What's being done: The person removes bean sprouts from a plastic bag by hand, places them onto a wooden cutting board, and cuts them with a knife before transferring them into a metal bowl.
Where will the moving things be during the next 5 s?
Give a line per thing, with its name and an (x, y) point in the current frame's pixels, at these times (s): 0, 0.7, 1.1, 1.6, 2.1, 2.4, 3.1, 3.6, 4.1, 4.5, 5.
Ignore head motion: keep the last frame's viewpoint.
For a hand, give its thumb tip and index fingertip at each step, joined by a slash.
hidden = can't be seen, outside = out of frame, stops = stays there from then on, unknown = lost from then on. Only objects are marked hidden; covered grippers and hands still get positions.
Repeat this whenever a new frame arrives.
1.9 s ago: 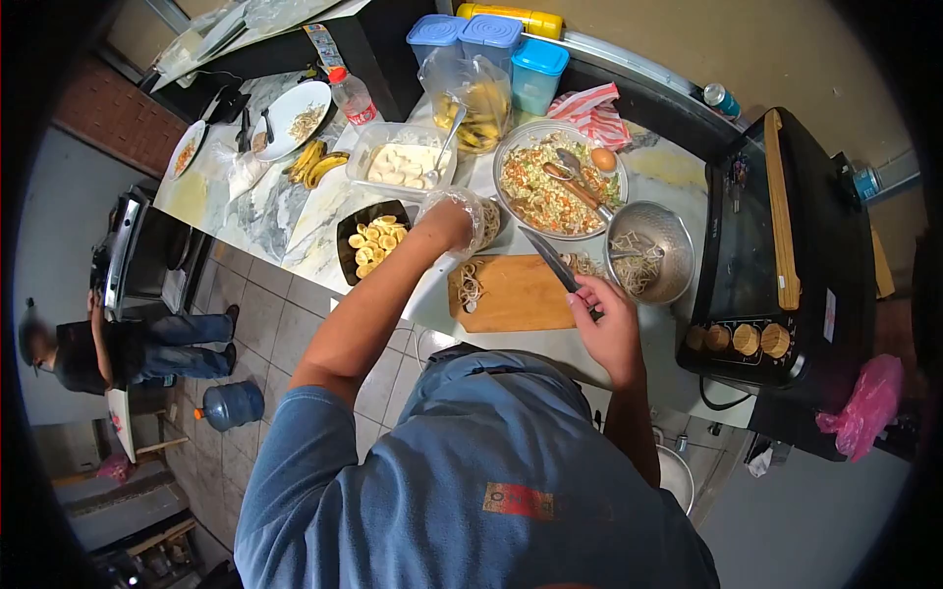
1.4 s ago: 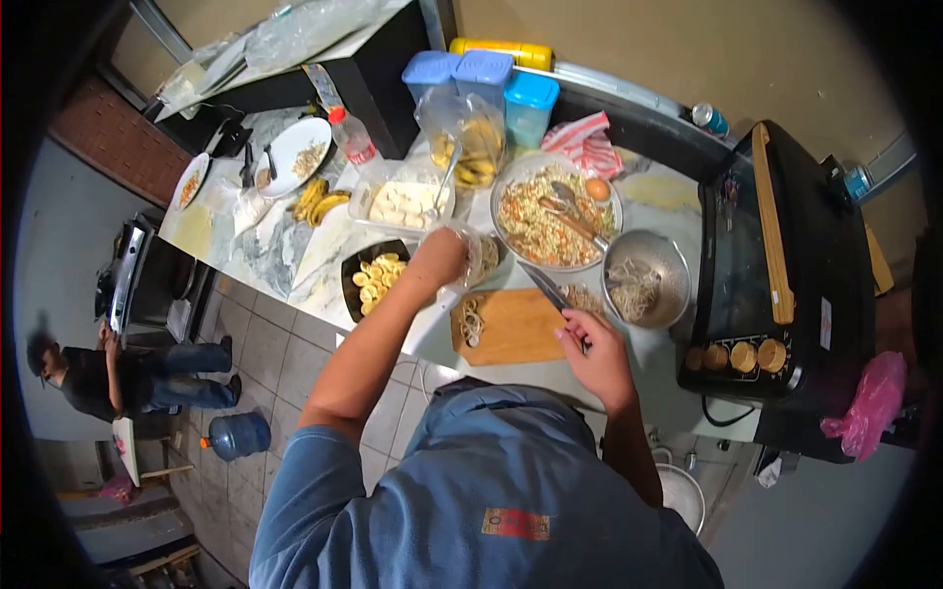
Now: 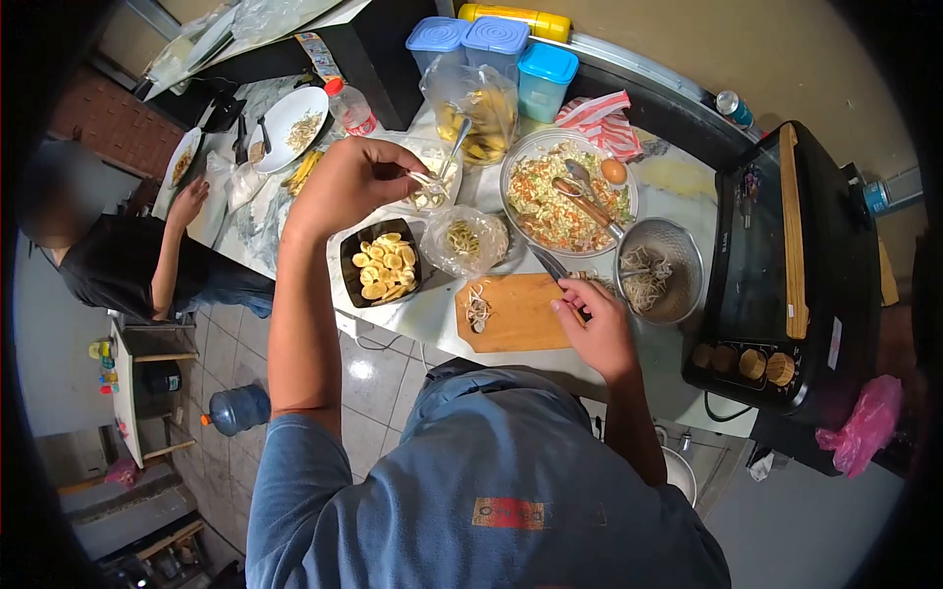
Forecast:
long kitchen knife: (561, 280) (593, 321) stops
clear plastic bag of bean sprouts: (464, 241) (464, 241) (464, 241) (464, 241) (464, 241) (464, 241) (474, 221) (471, 220) (482, 219) (485, 237) (469, 232)
small bunch of bean sprouts: (427, 183) (436, 165) (321, 169) (308, 121) hidden hidden hidden hidden hidden hidden hidden
left hand: (409, 185)/(417, 174) (415, 166)/(424, 158) (312, 170)/(317, 164) (303, 115)/(303, 112) (296, 114)/(298, 109) (319, 157)/(325, 160) (437, 197)/(428, 205) (441, 234)/(438, 198) (423, 199)/(439, 180) (467, 222)/(473, 218) (442, 218)/(448, 200)
right hand: (557, 306)/(563, 285) (510, 261)/(518, 240) (430, 246)/(433, 223) (420, 235)/(425, 213) (447, 229)/(453, 210) (505, 262)/(511, 221) (513, 205)/(507, 213) (489, 248)/(507, 212) (491, 255)/(502, 218) (514, 276)/(526, 236) (492, 236)/(506, 221)

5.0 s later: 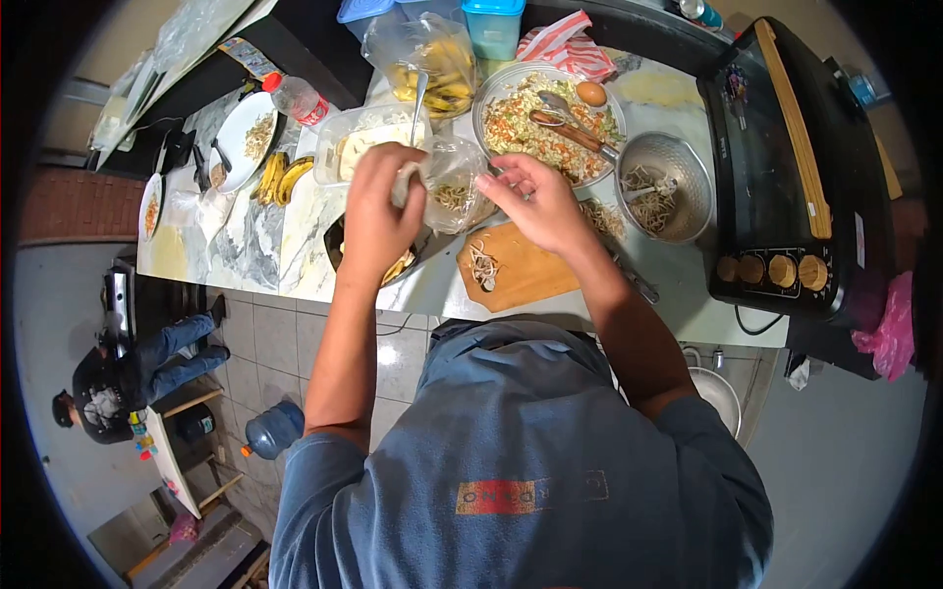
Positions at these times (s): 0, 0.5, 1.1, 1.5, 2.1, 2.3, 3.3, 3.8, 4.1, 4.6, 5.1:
long kitchen knife: (614, 256) (614, 256) (614, 256) (614, 256) (614, 256) (614, 256) (614, 256) (580, 236) stops
clear plastic bag of bean sprouts: (452, 187) (454, 196) (463, 202) (461, 196) (464, 203) (463, 200) (477, 206) (476, 204) (472, 203) stops
left hand: (419, 178)/(419, 157) (417, 200)/(424, 193) (443, 207)/(431, 198) (431, 181)/(437, 179) (439, 202)/(447, 185) (442, 203)/(444, 180) (462, 229)/(456, 199) (454, 222)/(452, 204) (448, 213)/(444, 200) (436, 188)/(428, 184) (440, 205)/(431, 205)
right hand: (479, 185)/(490, 166) (488, 163)/(473, 162) (483, 170)/(477, 175) (479, 180)/(478, 179) (493, 189)/(491, 168) (481, 214)/(478, 188) (523, 222)/(528, 195) (540, 222)/(546, 198) (555, 226)/(561, 202) (580, 250)/(587, 226) (608, 267)/(613, 243)

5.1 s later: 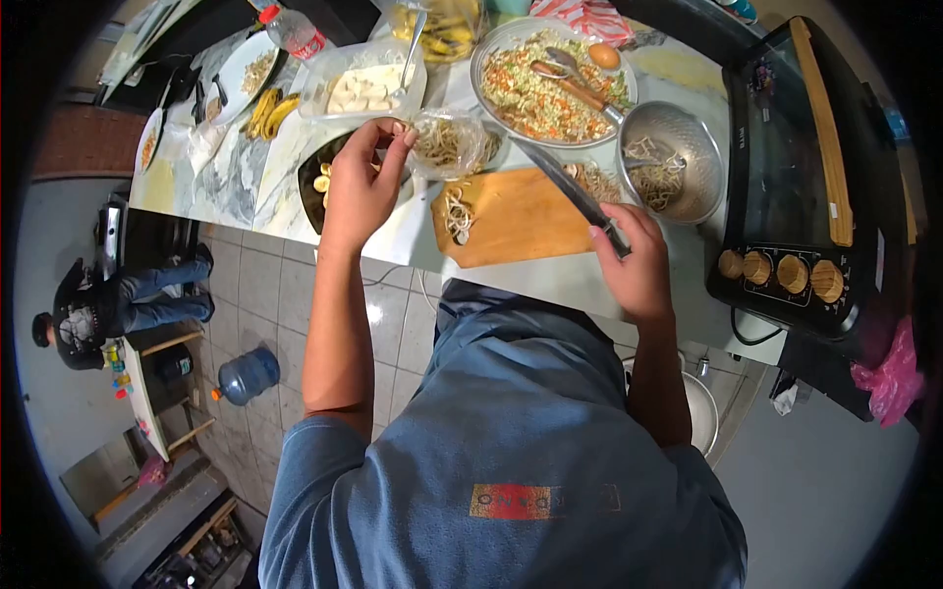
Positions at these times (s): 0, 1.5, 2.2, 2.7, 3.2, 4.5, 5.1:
long kitchen knife: (576, 196) (583, 202) (592, 198) (602, 198) (596, 207) (618, 216) (606, 207)
left hand: (410, 136)/(402, 137) (441, 195)/(439, 198) (451, 214)/(449, 205) (455, 220)/(447, 212) (453, 220)/(449, 211) (487, 194)/(476, 188) (455, 190)/(455, 192)
right hand: (595, 233)/(604, 206) (615, 259)/(623, 243) (626, 271)/(630, 255) (636, 276)/(641, 259) (630, 280)/(633, 264) (639, 290)/(644, 273) (633, 278)/(636, 262)

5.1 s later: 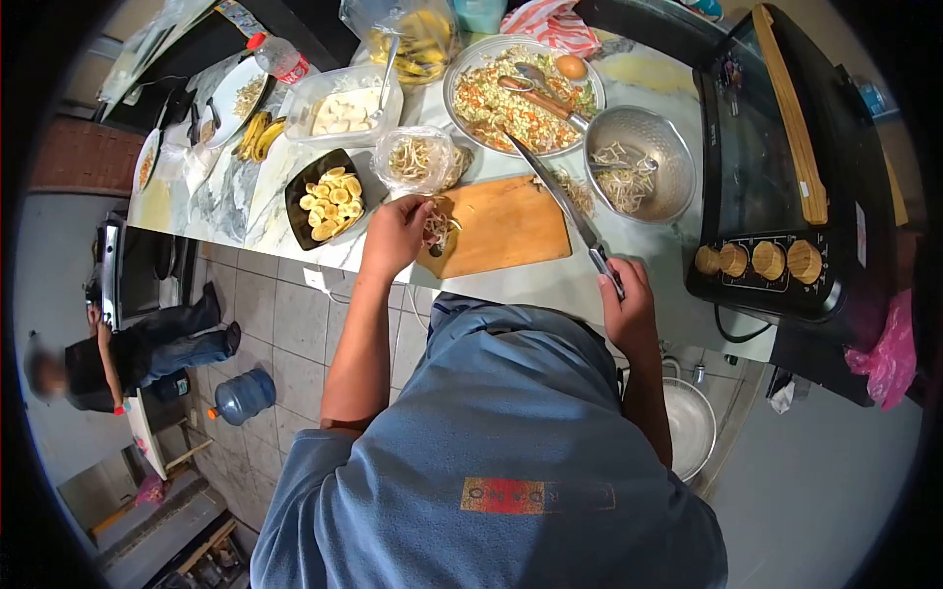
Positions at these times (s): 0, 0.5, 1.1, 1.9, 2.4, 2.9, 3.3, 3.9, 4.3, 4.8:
long kitchen knife: (573, 211) (574, 210) (590, 224) (559, 249) (553, 255) (552, 257) (553, 254) (561, 259) (569, 262) (605, 270)
pinch of bean sprouts: (435, 222) (438, 219) (466, 216) (503, 211) (504, 211) (505, 210) (503, 210) (514, 215) (513, 208) (555, 179)
left hand: (428, 204)/(430, 206) (430, 210)/(429, 209) (495, 223)/(491, 210) (500, 216)/(493, 208) (501, 214)/(494, 208) (499, 212)/(494, 208) (500, 212)/(493, 208) (511, 223)/(505, 210) (509, 210)/(499, 205) (548, 178)/(544, 174)
right hand: (605, 279)/(608, 264) (603, 277)/(607, 262) (613, 300)/(618, 285) (587, 309)/(586, 302) (586, 311)/(586, 303) (584, 310)/(586, 301) (581, 313)/(589, 294) (584, 314)/(591, 296) (595, 319)/(603, 298) (617, 327)/(627, 306)

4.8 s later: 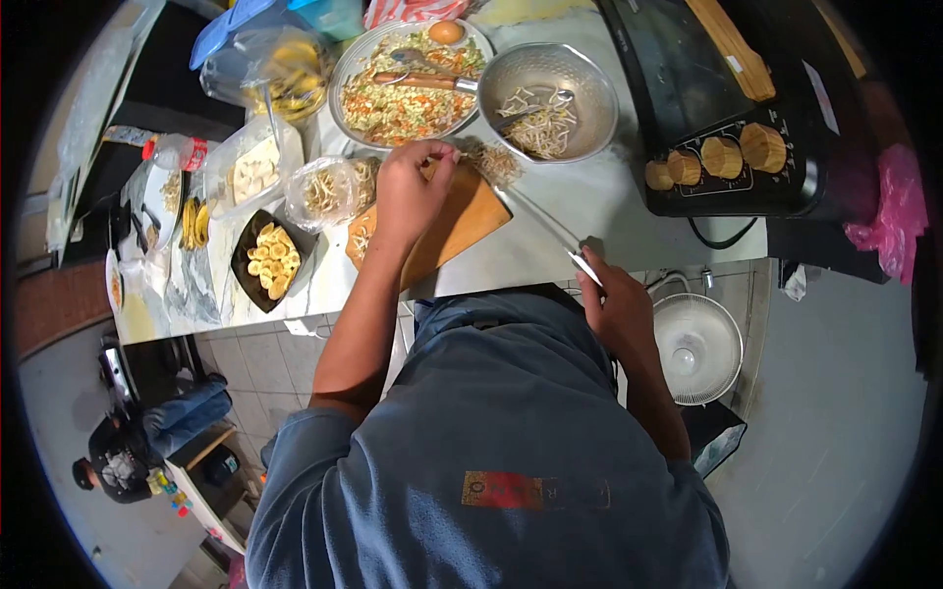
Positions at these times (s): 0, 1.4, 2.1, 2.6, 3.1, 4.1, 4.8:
long kitchen knife: (548, 225) (480, 224) (495, 223) (528, 210) (510, 223) (501, 228) (502, 226)
pinch of bean sprouts: hidden (370, 244) (395, 232) (434, 196) stops
left hand: (451, 158)/(447, 154) (371, 243)/(367, 230) (375, 232)/(368, 228) (431, 196)/(430, 194) stops
right hand: (581, 280)/(585, 254) (519, 271)/(524, 243) (534, 273)/(539, 244) (557, 267)/(566, 239) (556, 270)/(554, 251) (553, 270)/(547, 254) (550, 269)/(544, 250)

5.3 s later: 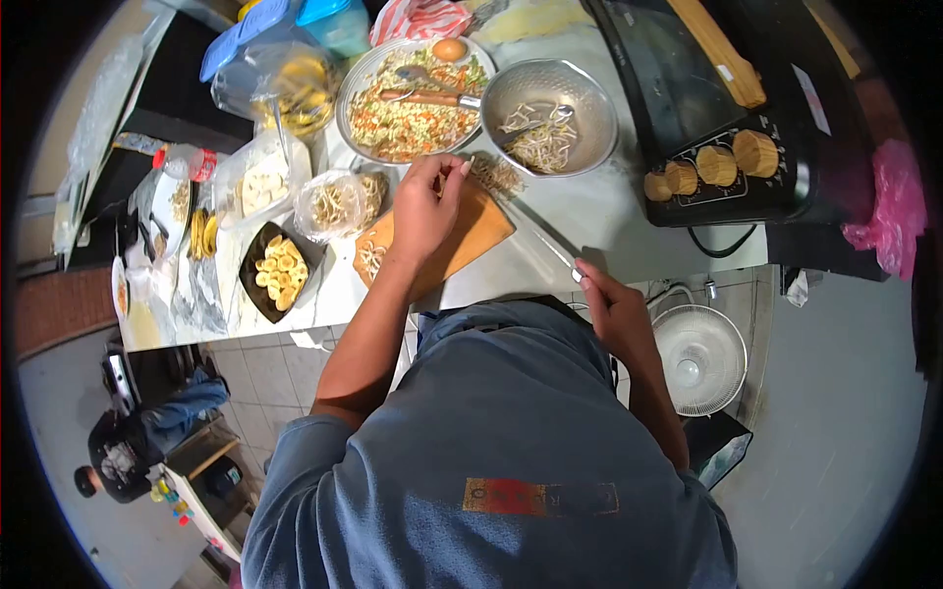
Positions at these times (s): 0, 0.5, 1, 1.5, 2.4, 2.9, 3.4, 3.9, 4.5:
long kitchen knife: (539, 234) (551, 250) (509, 233) (511, 224) (526, 235) (521, 245) (521, 248) (524, 239) (557, 234)
pinch of bean sprouts: (467, 163) (509, 126) hidden hidden hidden hidden hidden hidden hidden
pinch of bean sprouts: hidden hidden hidden (411, 219) (457, 214) (458, 210) (458, 210) (456, 213) (472, 158)
left hand: (464, 169)/(458, 167) (499, 129)/(492, 123) (412, 237)/(409, 225) (413, 224)/(406, 223) (455, 217)/(451, 212) (454, 214)/(446, 211) (453, 214)/(446, 211) (451, 215)/(446, 213) (463, 159)/(460, 157)
right hand: (587, 283)/(582, 263) (590, 301)/(587, 282) (563, 274)/(558, 259) (563, 268)/(558, 253) (575, 277)/(567, 263) (572, 289)/(563, 274) (572, 291)/(565, 276) (565, 286)/(564, 267) (597, 285)/(595, 272)

